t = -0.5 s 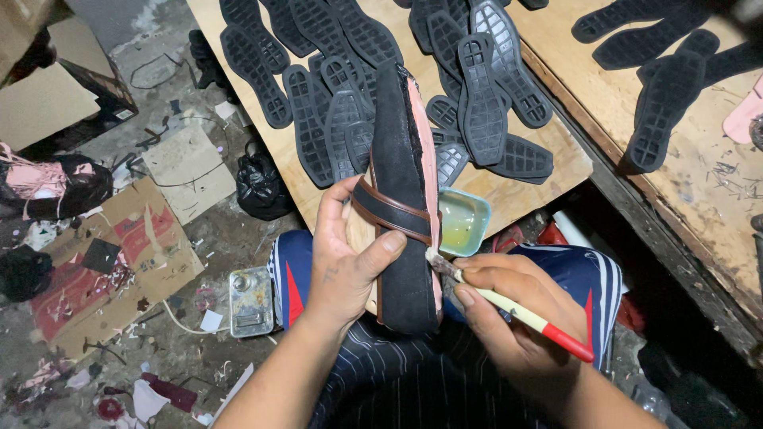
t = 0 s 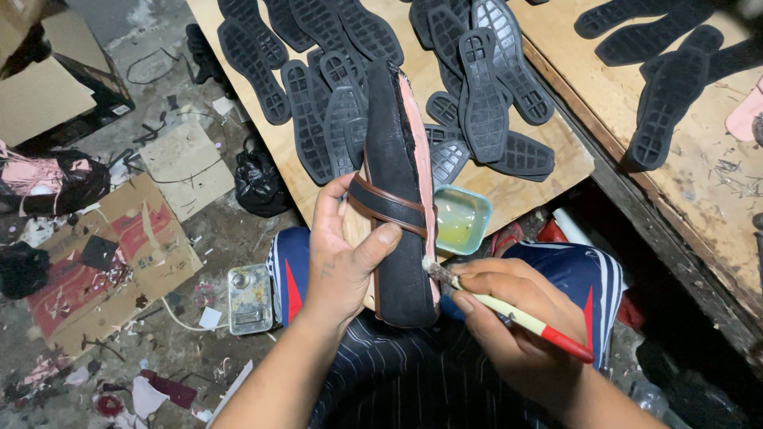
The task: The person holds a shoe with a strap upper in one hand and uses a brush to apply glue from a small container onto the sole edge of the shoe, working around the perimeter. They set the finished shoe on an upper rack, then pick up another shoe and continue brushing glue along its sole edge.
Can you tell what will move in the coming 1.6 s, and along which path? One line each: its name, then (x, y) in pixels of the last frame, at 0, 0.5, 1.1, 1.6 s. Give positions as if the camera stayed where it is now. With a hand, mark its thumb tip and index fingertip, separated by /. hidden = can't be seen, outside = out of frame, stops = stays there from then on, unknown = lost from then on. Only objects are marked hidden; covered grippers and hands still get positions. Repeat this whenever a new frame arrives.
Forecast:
glue brush with cream and red handle: (510, 311) (520, 323) (506, 313) (507, 317)
left hand: (396, 227)/(365, 178) (388, 219)/(368, 181) (387, 216)/(373, 182) (384, 212)/(374, 185)
right hand: (458, 299)/(470, 281) (471, 313)/(477, 294) (469, 303)/(469, 282) (471, 312)/(470, 294)

